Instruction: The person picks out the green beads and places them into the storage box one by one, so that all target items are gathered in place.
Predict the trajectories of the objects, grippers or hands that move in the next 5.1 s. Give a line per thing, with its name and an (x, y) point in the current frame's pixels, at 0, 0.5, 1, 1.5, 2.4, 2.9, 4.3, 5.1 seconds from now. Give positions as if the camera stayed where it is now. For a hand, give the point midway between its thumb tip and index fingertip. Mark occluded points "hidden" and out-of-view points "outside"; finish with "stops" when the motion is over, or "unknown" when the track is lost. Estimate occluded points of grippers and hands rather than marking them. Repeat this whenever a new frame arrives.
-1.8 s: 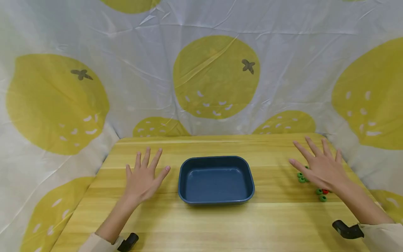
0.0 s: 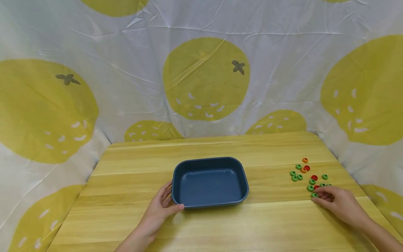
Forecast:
green bead: (314, 195) (311, 193) (301, 181) (282, 172) (257, 161) (241, 158) (201, 162) (188, 170)
right hand: (310, 198) (306, 196) (296, 184) (277, 175) (253, 164) (238, 161) (197, 165) (183, 168)

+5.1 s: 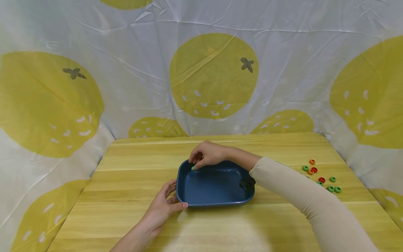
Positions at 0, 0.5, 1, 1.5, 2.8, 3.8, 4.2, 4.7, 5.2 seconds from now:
green bead: (193, 168) (187, 191) stops
right hand: (188, 166) (195, 163) (206, 164) (219, 163) (259, 163) (296, 170) (313, 174) (338, 183) (337, 191)

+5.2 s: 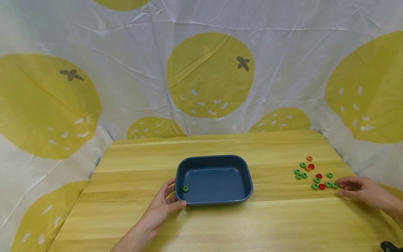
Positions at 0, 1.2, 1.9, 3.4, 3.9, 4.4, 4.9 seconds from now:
green bead: (334, 185) (320, 169) (280, 161) (243, 154) (228, 157) (208, 162) (193, 166)
right hand: (334, 186) (315, 171) (276, 163) (239, 158) (223, 159) (204, 164) (188, 168)

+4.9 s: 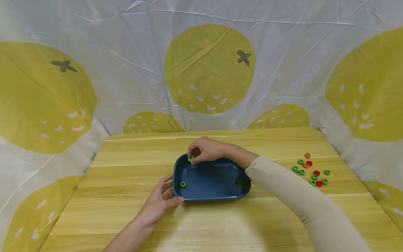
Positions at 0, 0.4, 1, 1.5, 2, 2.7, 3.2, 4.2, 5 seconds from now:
green bead: (191, 159) (187, 170) stops
right hand: (186, 162) (189, 160) (204, 158) (220, 157) (232, 154) (252, 150) (271, 151) (309, 158) (322, 173)

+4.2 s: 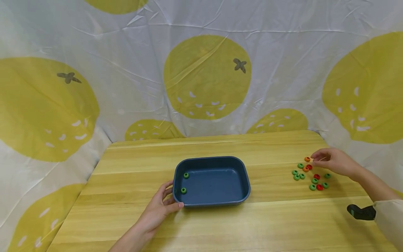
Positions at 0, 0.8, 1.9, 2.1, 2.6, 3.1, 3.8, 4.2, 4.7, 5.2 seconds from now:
green bead: (327, 176) (327, 176) (322, 162) (314, 160) (299, 159) (286, 159) (270, 159) (260, 153) (247, 151) (236, 153)
right hand: (308, 161) (322, 176) (316, 163) (308, 162) (294, 162) (282, 163) (265, 162) (255, 158) (243, 155) (231, 156)

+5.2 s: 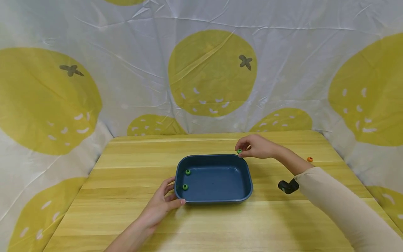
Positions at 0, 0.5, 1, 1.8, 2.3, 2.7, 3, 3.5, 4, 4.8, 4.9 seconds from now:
green bead: (239, 151) (224, 149) (210, 153) (196, 170) stops
right hand: (234, 155) (218, 154) (204, 157) (190, 161) (200, 160) (215, 156) (228, 153) (248, 152) (265, 152) (301, 162) (305, 165)

